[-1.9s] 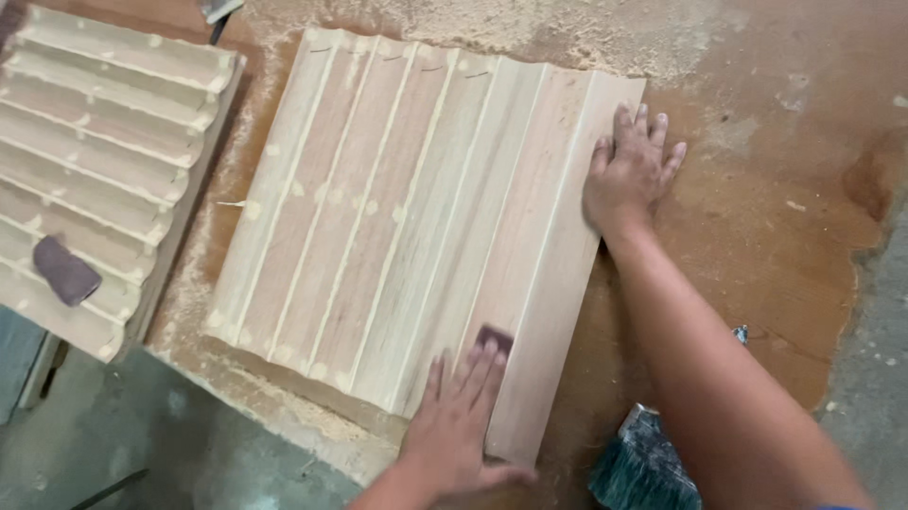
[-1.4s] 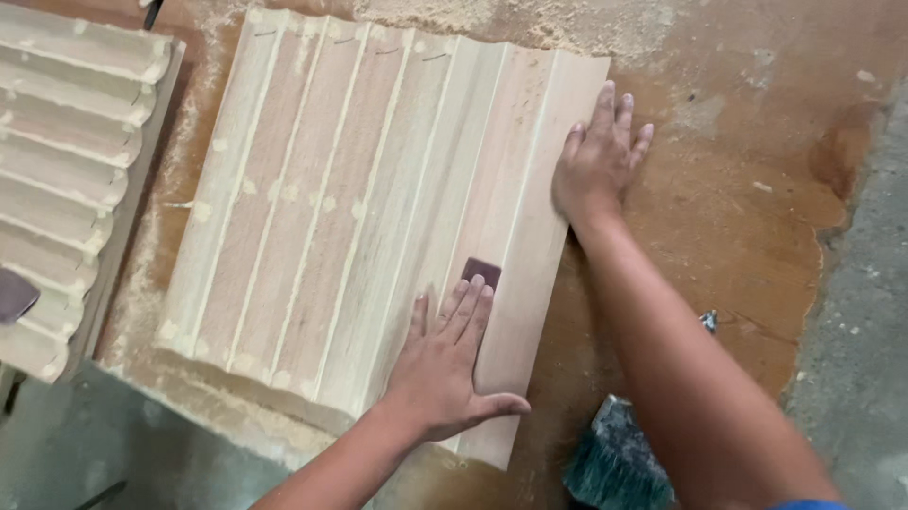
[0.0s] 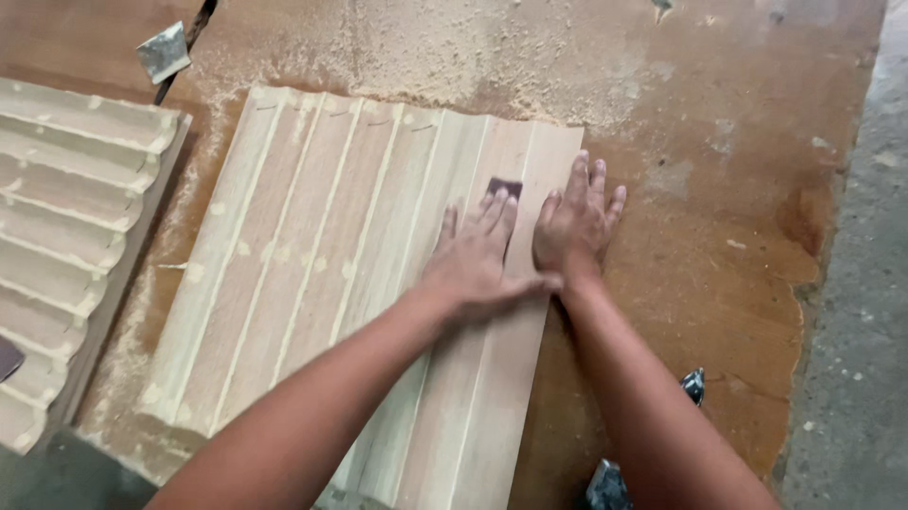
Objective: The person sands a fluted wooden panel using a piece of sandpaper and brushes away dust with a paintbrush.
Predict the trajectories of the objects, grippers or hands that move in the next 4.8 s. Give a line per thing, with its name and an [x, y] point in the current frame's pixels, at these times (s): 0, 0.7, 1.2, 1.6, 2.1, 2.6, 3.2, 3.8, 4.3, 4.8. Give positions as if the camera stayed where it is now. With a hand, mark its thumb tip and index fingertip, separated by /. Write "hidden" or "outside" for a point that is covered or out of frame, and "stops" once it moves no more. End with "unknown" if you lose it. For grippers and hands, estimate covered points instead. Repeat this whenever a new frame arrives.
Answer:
fluted wooden panel, partly sanded: [369, 300] [369, 300] [369, 300] [369, 300] [369, 300] [369, 300] [369, 300] [369, 300] [361, 296] [306, 263]
folded maroon sandpaper: [502, 194] [465, 322] [437, 445] [419, 493] [416, 478] [428, 477] outside outside [188, 336] [91, 303]
left hand: [565, 288]/[517, 204] [542, 441]/[482, 313] outside/[447, 456] outside outside/[422, 497] outside/[439, 499] outside outside [168, 286]/[157, 262] [67, 223]/[97, 224]
right hand: [552, 193]/[581, 157] [555, 191]/[584, 155] [557, 194]/[586, 157] [558, 192]/[583, 160] [564, 191]/[584, 159] [562, 197]/[588, 156] outside [534, 509]/[543, 492] [519, 287]/[554, 277] [539, 285]/[599, 273]

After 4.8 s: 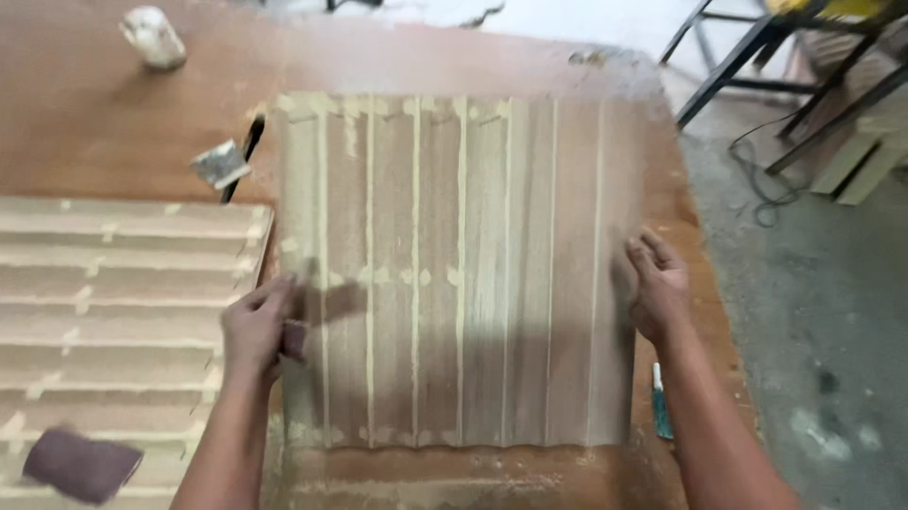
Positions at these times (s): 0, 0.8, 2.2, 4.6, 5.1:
fluted wooden panel, partly sanded: [461, 272] [527, 292] [492, 268] hidden [479, 243]
folded maroon sandpaper: [294, 340] [283, 440] [345, 273] hidden [322, 210]
paintbrush with green bristles: [661, 399] [661, 399] outside [747, 409] [639, 453]
left hand: [293, 270]/[284, 279] [400, 297]/[334, 155] [494, 163]/[366, 176] unknown
right hand: [629, 235]/[642, 231] [743, 351]/[715, 338] outside [777, 380]/[682, 345] [638, 439]/[616, 412]

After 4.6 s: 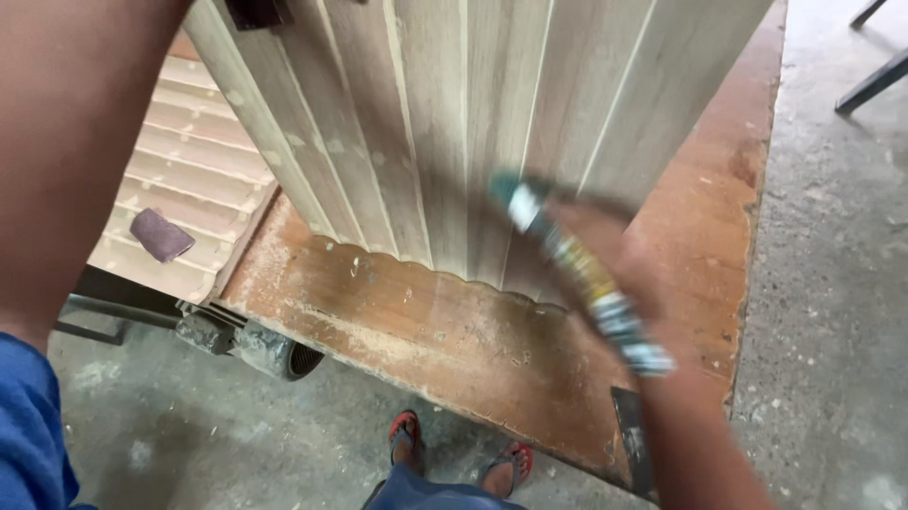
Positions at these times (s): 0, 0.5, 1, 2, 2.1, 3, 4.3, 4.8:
fluted wooden panel, partly sanded: hidden [450, 123] [449, 125] [434, 136] [428, 133] [361, 106] stops
folded maroon sandpaper: hidden [255, 16] [253, 26] [252, 35] [249, 38] [224, 65] [601, 35] [570, 86]
paintbrush with green bristles: [567, 262] [534, 343] [639, 298] [697, 334] [643, 356] [611, 351] stops
right hand: [608, 243]/[556, 214] [544, 336]/[537, 312] [829, 186]/outside [686, 328]/[686, 327] [634, 345]/[639, 356] [201, 103]/[238, 71] [612, 22]/[641, 61] outside/[641, 69]

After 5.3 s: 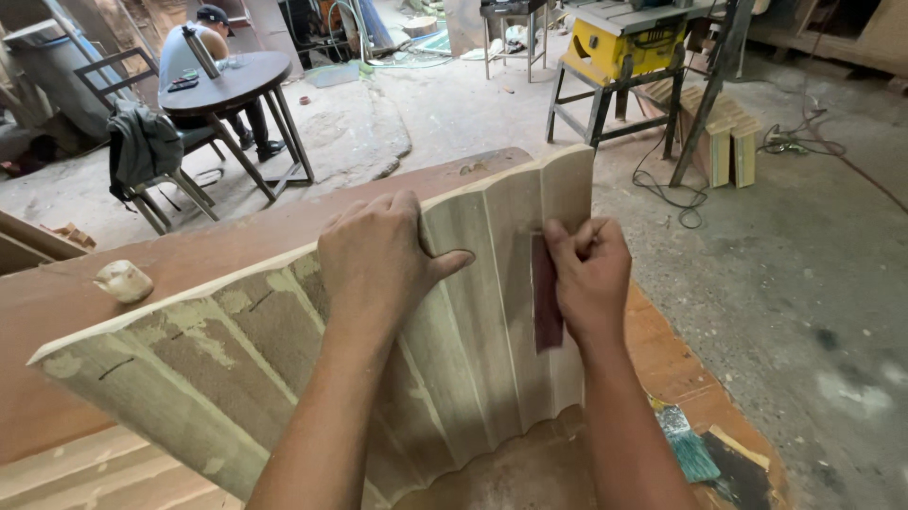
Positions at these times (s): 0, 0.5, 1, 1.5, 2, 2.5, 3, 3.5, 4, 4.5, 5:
fluted wooden panel, partly sanded: [390, 361] [390, 365] [384, 367] [390, 362] [393, 367] [393, 355] [381, 363] [383, 358] [376, 355] [381, 346] [376, 342]
folded maroon sandpaper: [546, 290] [529, 252] [532, 219] [532, 237] [531, 218] [531, 246] [533, 230] [533, 235] [524, 254] [522, 227] [515, 248]
right hand: [551, 224]/[577, 244] [536, 220]/[551, 225] [539, 187]/[565, 204] [547, 196]/[566, 215] [544, 172]/[572, 191] [544, 203]/[567, 224] [553, 188]/[574, 211] [551, 191]/[574, 216] [548, 198]/[564, 225] [538, 189]/[564, 213] [528, 196]/[552, 222]

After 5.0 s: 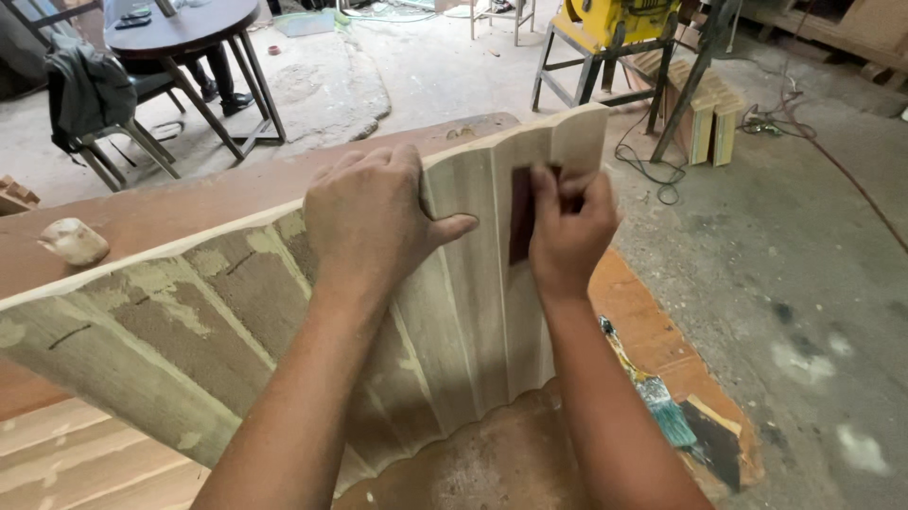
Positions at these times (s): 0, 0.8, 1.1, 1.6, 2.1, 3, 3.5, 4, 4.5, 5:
fluted wooden panel, partly sanded: [369, 312] [363, 300] [368, 295] [377, 306] [375, 309] [371, 282] [381, 291] [383, 287] [394, 292] [388, 298]
folded maroon sandpaper: [522, 213] [514, 246] [507, 238] [511, 208] [521, 214] [512, 331] [512, 360] [581, 410] [602, 400] [582, 353]
left hand: [464, 228]/[407, 189] [475, 212]/[391, 197] [467, 205]/[387, 186] [463, 213]/[392, 187] [455, 221]/[392, 184] [445, 200]/[357, 176] [422, 137]/[366, 159] [420, 128]/[368, 156] [412, 110]/[371, 155] [451, 151]/[380, 182]
right hand: [541, 155]/[564, 185] [522, 212]/[545, 236] [495, 258]/[508, 232] [449, 275]/[494, 199] [438, 278]/[500, 203] [479, 368]/[499, 327] [498, 373]/[512, 349] [597, 405]/[594, 399] [615, 393]/[609, 386] [559, 355]/[560, 340]

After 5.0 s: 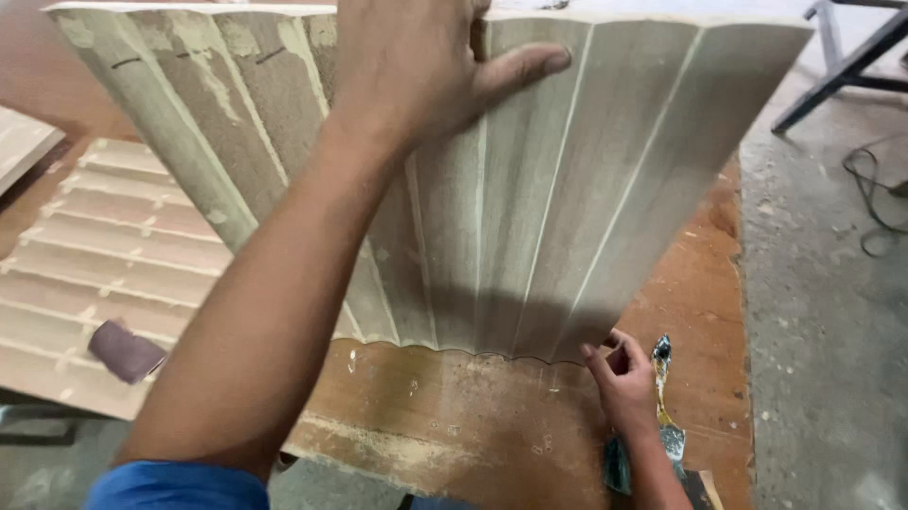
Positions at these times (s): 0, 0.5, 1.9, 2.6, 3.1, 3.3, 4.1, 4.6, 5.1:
fluted wooden panel, partly sanded: [440, 198] [455, 241] [458, 314] stops
folded maroon sandpaper: [613, 360] [604, 409] [504, 434] [485, 421] [487, 383] [485, 420] [481, 374] [477, 391] [471, 423]
right hand: [587, 347]/[600, 333] [563, 394]/[611, 367] [501, 439]/[485, 419] [517, 304]/[545, 267] [514, 305]/[539, 272] stops

